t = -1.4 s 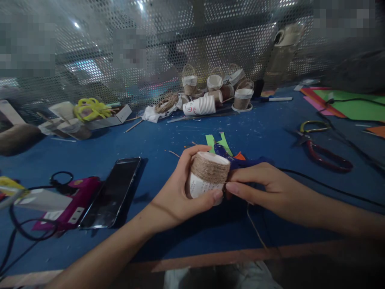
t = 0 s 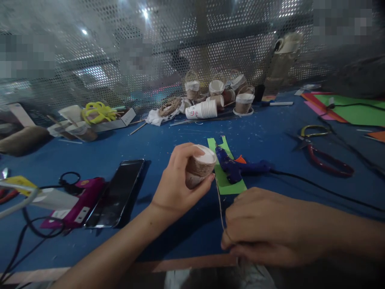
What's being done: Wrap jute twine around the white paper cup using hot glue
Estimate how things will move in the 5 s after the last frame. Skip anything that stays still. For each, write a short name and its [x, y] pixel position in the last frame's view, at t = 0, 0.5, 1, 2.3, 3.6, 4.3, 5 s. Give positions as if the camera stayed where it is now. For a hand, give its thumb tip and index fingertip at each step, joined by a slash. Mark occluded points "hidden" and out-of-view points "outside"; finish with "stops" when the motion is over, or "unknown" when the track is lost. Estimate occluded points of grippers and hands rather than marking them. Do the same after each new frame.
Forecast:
twine-wrapped white paper cup: [200, 165] [190, 162] [205, 175] [182, 166] [194, 165] [189, 159] [190, 167]
blue hot glue gun: [235, 167] [235, 167] [236, 168] [255, 143] [267, 158] [290, 164] hidden
jute twine strand: [221, 212] [214, 212] [206, 221] [206, 218] [197, 220] [227, 209] [176, 221]
left hand: [211, 176]/[204, 157] [194, 152]/[184, 145] [215, 192]/[209, 157] [191, 181]/[182, 144] [216, 190]/[191, 148] [215, 171]/[187, 148] [176, 146]/[185, 147]
right hand: [234, 258]/[229, 257] [231, 187]/[238, 189] [246, 176]/[230, 165] [238, 149]/[250, 149] [235, 167]/[236, 176] [250, 190]/[246, 189] unknown

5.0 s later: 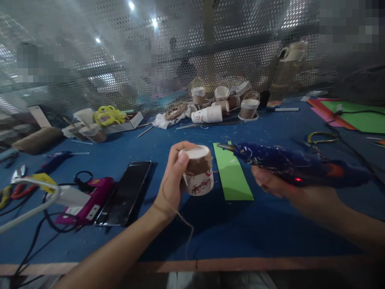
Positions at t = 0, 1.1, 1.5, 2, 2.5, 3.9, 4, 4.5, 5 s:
twine-wrapped white paper cup: [198, 169] [193, 164] [192, 163] [192, 163] [193, 163] stops
blue hot glue gun: hidden [287, 202] [283, 194] [283, 195] [283, 197] [283, 206] [282, 204] stops
left hand: [186, 149]/[193, 151] [189, 156]/[191, 141] [188, 157]/[188, 140] [189, 158]/[189, 140] [189, 157]/[190, 141] [200, 161]/[193, 141] [199, 159]/[193, 141] [197, 158]/[194, 141] [191, 158]/[194, 141]

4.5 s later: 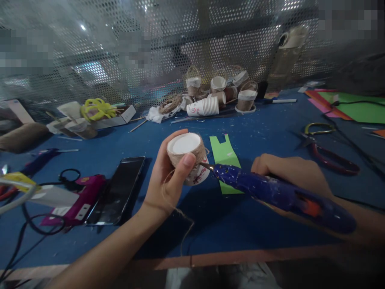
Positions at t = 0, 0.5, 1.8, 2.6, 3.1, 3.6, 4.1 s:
blue hot glue gun: [282, 196] [284, 195] [288, 192] [289, 196] [290, 196] [292, 198] [289, 187]
jute twine strand: [186, 218] [184, 221] [181, 220] [181, 221] [178, 224] stops
left hand: [191, 151]/[189, 133] [185, 152]/[188, 134] [187, 151]/[185, 131] [188, 155]/[188, 131] [185, 152]/[189, 132] [184, 153]/[188, 133] [181, 155]/[189, 135]

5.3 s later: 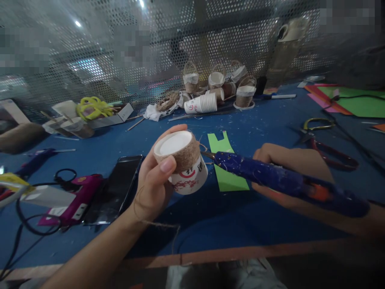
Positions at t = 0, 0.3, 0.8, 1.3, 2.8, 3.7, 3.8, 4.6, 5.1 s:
twine-wrapped white paper cup: [181, 161] [182, 160] [185, 157] [190, 156] [204, 174] [206, 176] [207, 176] [208, 179] [207, 180]
blue hot glue gun: [288, 181] [291, 194] [242, 156] [228, 157] [233, 154] stops
jute twine strand: [171, 226] [171, 223] [172, 219] [201, 211] [226, 213] [228, 216] stops
left hand: [168, 157]/[183, 130] [171, 154]/[184, 130] [177, 135]/[185, 133] [213, 174]/[189, 136] [225, 192]/[207, 155] [225, 191]/[210, 155] [225, 192]/[210, 156] [226, 203]/[212, 156] [229, 202]/[213, 158]
right hand: [252, 177]/[265, 181] [252, 185]/[264, 186] [243, 164]/[239, 154] [235, 167]/[226, 164] [223, 179]/[233, 194] [225, 178]/[240, 194] [225, 178]/[242, 194] [222, 183]/[229, 197] [221, 185]/[232, 197]

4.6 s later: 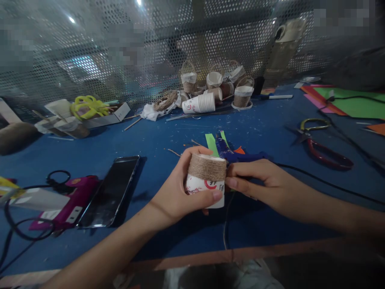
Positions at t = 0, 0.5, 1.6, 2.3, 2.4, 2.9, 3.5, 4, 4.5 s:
twine-wrapped white paper cup: [206, 180] [206, 182] [207, 182] [207, 176] [208, 178] [208, 175] [193, 159] [192, 168] [207, 189]
jute twine strand: [226, 218] [226, 220] [229, 220] [230, 219] [230, 219] [231, 219] [211, 204] [194, 208] [192, 220]
left hand: [225, 205]/[210, 157] [227, 204]/[211, 159] [222, 204]/[212, 152] [221, 189]/[209, 149] [222, 189]/[209, 150] [222, 197]/[212, 149] [210, 170]/[191, 146] [179, 135]/[198, 148] [202, 148]/[222, 172]
right hand: [220, 184]/[227, 198] [219, 186]/[230, 198] [219, 185]/[224, 189] [224, 185]/[233, 193] [224, 185]/[233, 195] [223, 183]/[228, 190] [230, 240]/[211, 225] [240, 166]/[228, 153] [240, 165]/[235, 153]

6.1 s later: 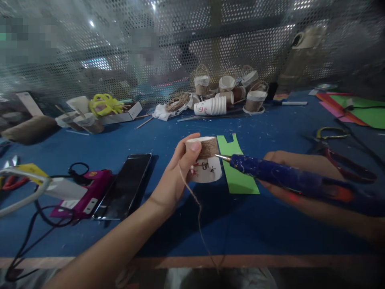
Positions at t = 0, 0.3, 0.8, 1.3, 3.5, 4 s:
blue hot glue gun: hidden [298, 186] [296, 190] [295, 183] [309, 191] [313, 201]
jute twine strand: [199, 207] [202, 209] [205, 209] [203, 210] [193, 218] [192, 216]
left hand: [202, 138]/[201, 136] [203, 141]/[200, 136] [205, 144]/[196, 133] [203, 144]/[195, 132] [195, 143]/[194, 130] [193, 139]/[202, 133]

